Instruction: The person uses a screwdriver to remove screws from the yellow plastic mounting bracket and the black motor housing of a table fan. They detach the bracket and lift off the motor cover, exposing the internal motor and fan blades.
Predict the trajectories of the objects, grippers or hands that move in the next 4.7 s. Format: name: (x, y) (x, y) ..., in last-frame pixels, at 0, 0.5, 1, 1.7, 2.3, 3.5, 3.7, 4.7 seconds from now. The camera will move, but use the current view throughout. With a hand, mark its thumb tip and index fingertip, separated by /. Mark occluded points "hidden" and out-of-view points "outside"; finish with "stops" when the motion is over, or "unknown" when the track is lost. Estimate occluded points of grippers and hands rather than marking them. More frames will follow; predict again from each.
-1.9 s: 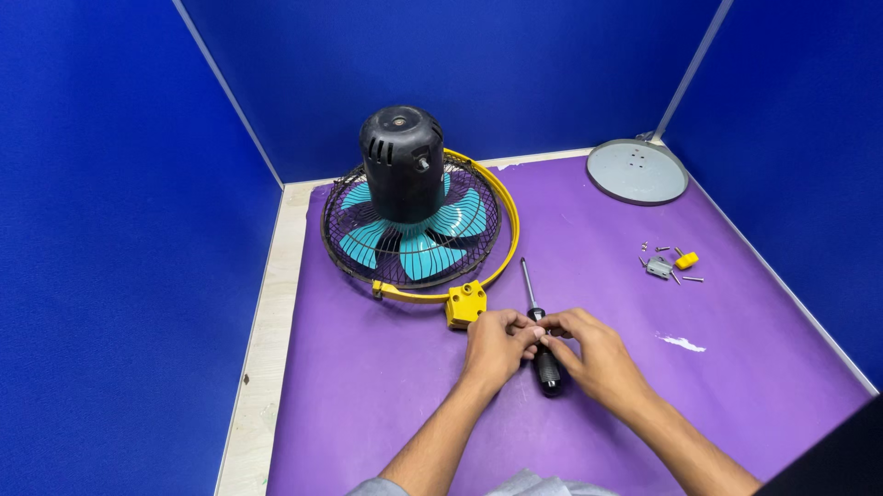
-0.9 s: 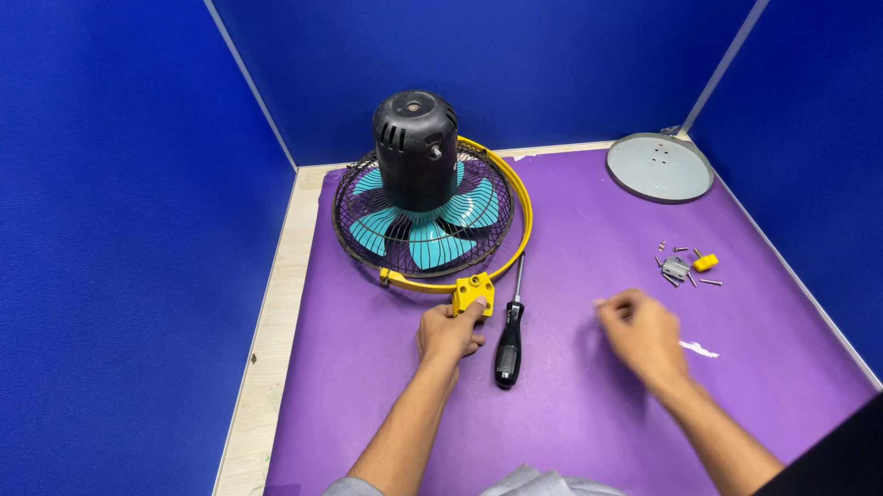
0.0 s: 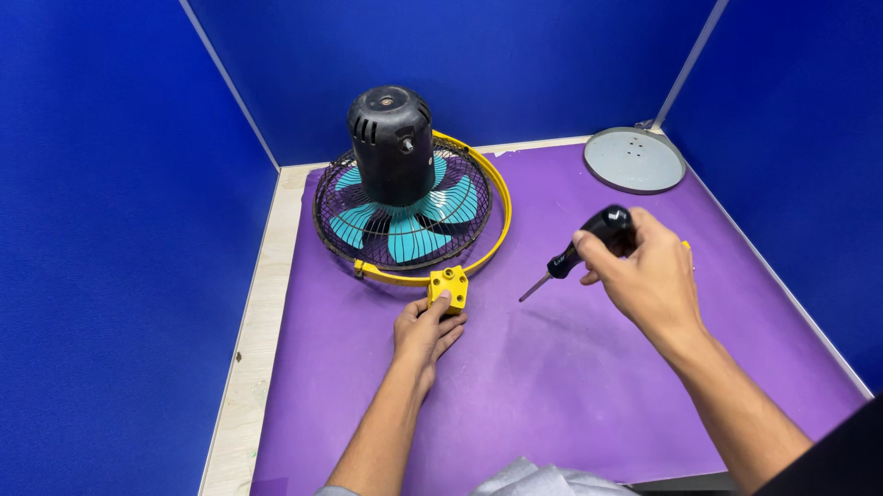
black-handled screwdriver: (579, 251) (500, 255) (481, 248) (463, 243) (465, 245) (485, 243) (482, 248) (478, 249)
right hand: (584, 242)/(599, 246) (511, 232)/(526, 227) (479, 225)/(513, 203) (483, 244)/(487, 212) (491, 249)/(494, 223) (483, 239)/(480, 199) (479, 215)/(495, 203) (482, 214)/(509, 208)

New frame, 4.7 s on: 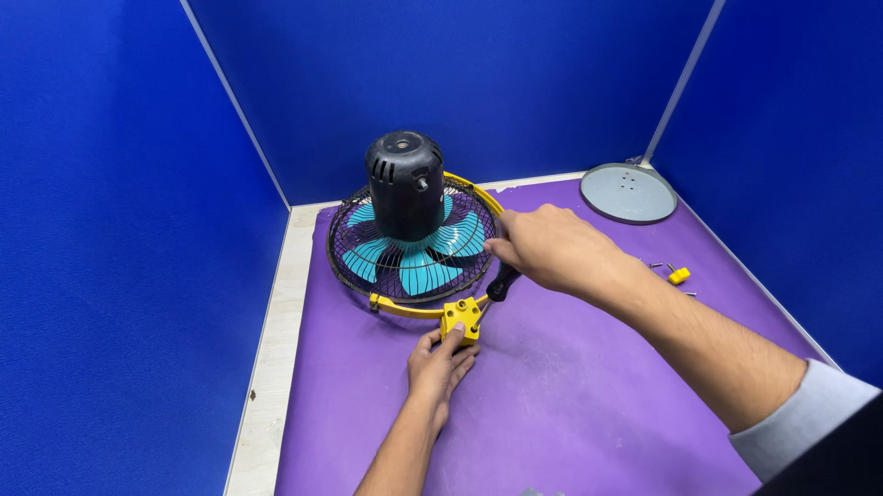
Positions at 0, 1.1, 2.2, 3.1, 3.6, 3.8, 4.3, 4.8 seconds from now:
right hand: (490, 250)/(514, 244) (490, 245)/(510, 234) (491, 246)/(498, 238) (498, 286)/(481, 252) (488, 255)/(482, 232) (498, 246)/(514, 232) (495, 285)/(499, 237) (493, 271)/(506, 230)

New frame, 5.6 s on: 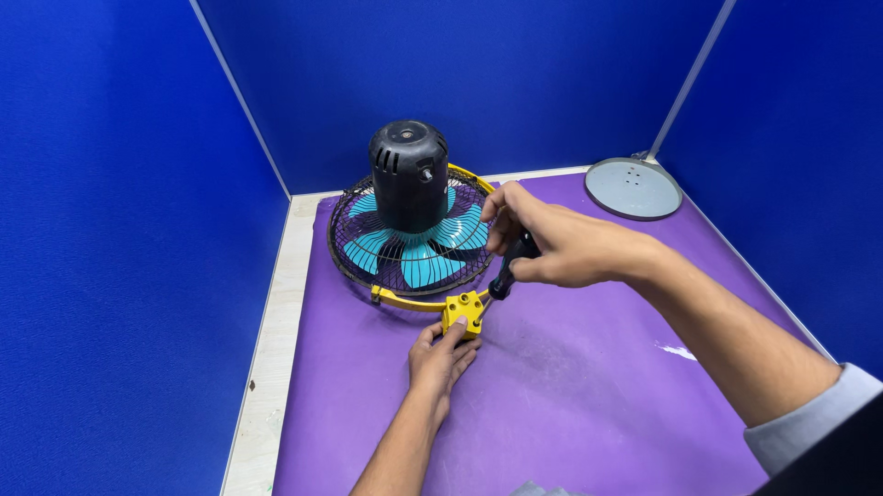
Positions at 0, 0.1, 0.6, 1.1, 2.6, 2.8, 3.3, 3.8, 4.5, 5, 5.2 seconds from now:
black-handled screwdriver: (508, 273) (506, 276) (509, 276) (507, 268) (502, 271) (501, 269) (512, 268) (509, 271) (499, 267) stops
left hand: (462, 320)/(457, 321) (462, 320)/(456, 321) (460, 319)/(455, 320) (458, 319)/(454, 319) (460, 320)/(457, 322) (460, 320)/(457, 325) (459, 317)/(441, 317) (510, 288)/(514, 264) (521, 287)/(500, 276) (508, 281)/(475, 273) (513, 288)/(506, 268)
right hand: (498, 267)/(473, 217) (492, 259)/(477, 198) (480, 265)/(478, 198) (505, 280)/(476, 216) (501, 276)/(495, 244) (486, 282)/(493, 234) (523, 263)/(504, 229) (499, 251)/(502, 210) (480, 265)/(511, 230) (483, 265)/(506, 228) (489, 275)/(490, 232)

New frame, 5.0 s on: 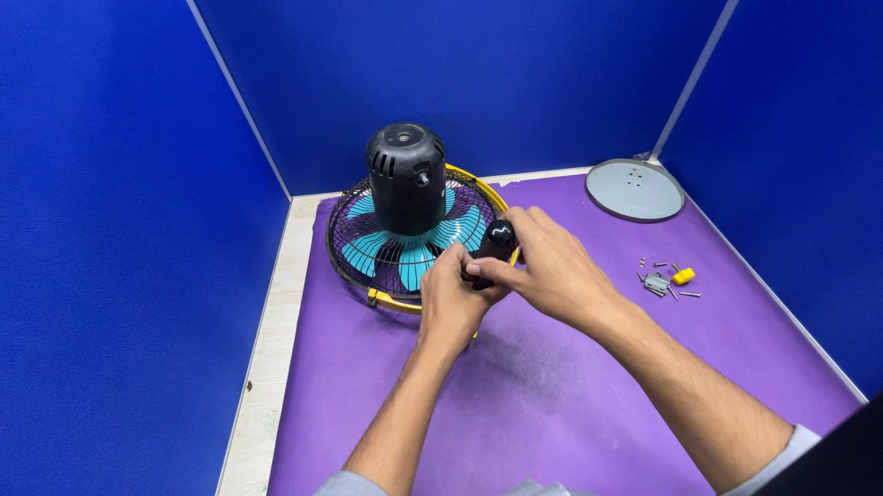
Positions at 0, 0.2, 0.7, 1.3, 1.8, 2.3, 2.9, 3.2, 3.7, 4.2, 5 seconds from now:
black-handled screwdriver: (488, 263) (492, 269) (498, 264) (490, 272) (495, 269) (500, 270) (495, 270) (509, 278) (506, 280) stops
left hand: (506, 285)/(473, 277) (510, 292)/(503, 272) (510, 289)/(506, 275) (511, 293)/(491, 274) (504, 297)/(489, 278) (505, 296)/(500, 277) (506, 299)/(496, 270) (498, 310)/(481, 280) (484, 357)/(441, 296) (480, 350)/(456, 298) (481, 343)/(455, 292)
right hand: (480, 270)/(504, 232) (485, 280)/(487, 237) (488, 263)/(484, 218) (479, 256)/(493, 226) (492, 250)/(488, 218) (504, 246)/(507, 224) (508, 242)/(493, 217) (513, 254)/(544, 252) (507, 257)/(527, 245) (499, 260)/(515, 234) (493, 258)/(521, 223)

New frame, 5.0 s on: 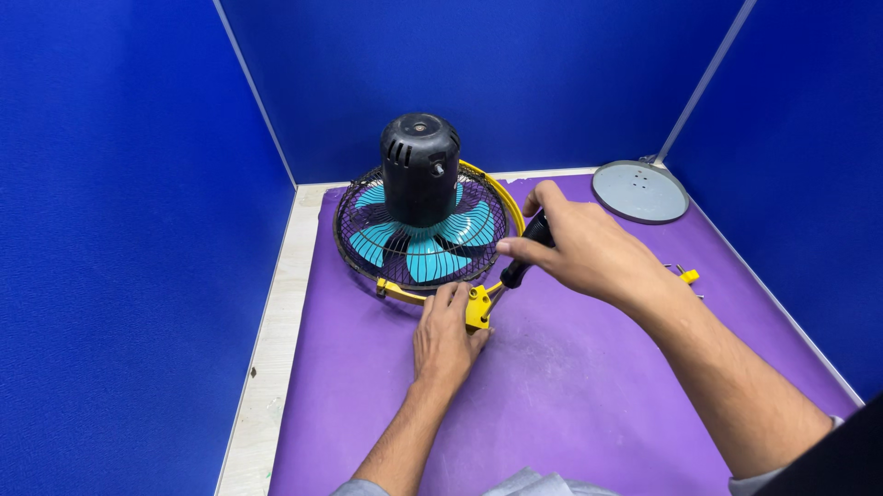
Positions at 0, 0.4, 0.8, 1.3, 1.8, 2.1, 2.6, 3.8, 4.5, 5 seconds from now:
black-handled screwdriver: (519, 265) (557, 252) (612, 271) (575, 350) (579, 362) stops
yellow plastic bracket half: (476, 306) (481, 298) (481, 310) (524, 306) (557, 313) (563, 322) (574, 346) (693, 322) stops
yellow plastic bracket half: (475, 327) (479, 318) (472, 318) (472, 318) (472, 318) (472, 318) (472, 318) (471, 324) (465, 323) (573, 308)
left hand: (489, 335)/(465, 283) (501, 322)/(473, 276) (504, 330)/(472, 294) (503, 294)/(524, 305) (529, 299)/(549, 309) (530, 302)/(546, 307) (537, 318)/(545, 339) (457, 316)/(441, 321) (431, 294)/(444, 309) (429, 297)/(438, 306)
right hand: (508, 248)/(537, 215) (562, 226)/(585, 211) (641, 250)/(656, 249) (583, 369)/(605, 364) (551, 316)/(547, 310) (550, 320)/(548, 316) (556, 343)/(551, 306) (586, 313)/(588, 311) (466, 315)/(464, 331) (577, 304)/(578, 318)

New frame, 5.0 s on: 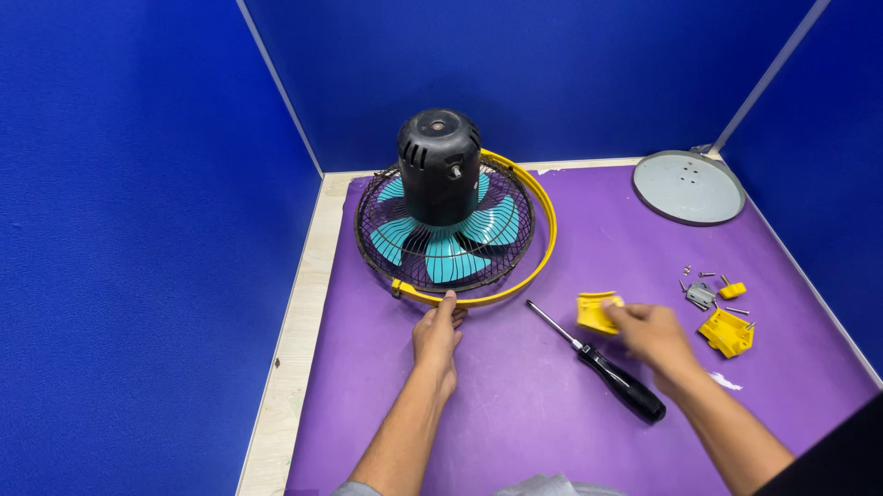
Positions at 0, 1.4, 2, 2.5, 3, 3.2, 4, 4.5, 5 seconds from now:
black table fan with teal blades and yellow arm: (443, 216) (451, 219) (453, 217) (465, 226) (457, 225) (458, 224) (469, 219) stops
black-handled screwdriver: (600, 365) (600, 365) (597, 362) (614, 360) (620, 335) (624, 299) outside outside outside
yellow plastic bracket half: (599, 313) (790, 359) (790, 359) (790, 359) (790, 359) (790, 359) hidden hidden hidden
left hand: (451, 292)/(461, 301) (453, 293)/(457, 312) (397, 277)/(404, 283) (435, 287)/(439, 290) (430, 252)/(434, 267) (432, 253)/(429, 271) (506, 155)/(439, 108) (507, 161)/(454, 114) (508, 159)/(465, 122)
right hand: (606, 307)/(607, 320) (679, 300)/(681, 295) (584, 371)/(602, 341) (609, 368)/(621, 372) (614, 346)/(625, 343) (626, 303)/(645, 288) outside outside outside

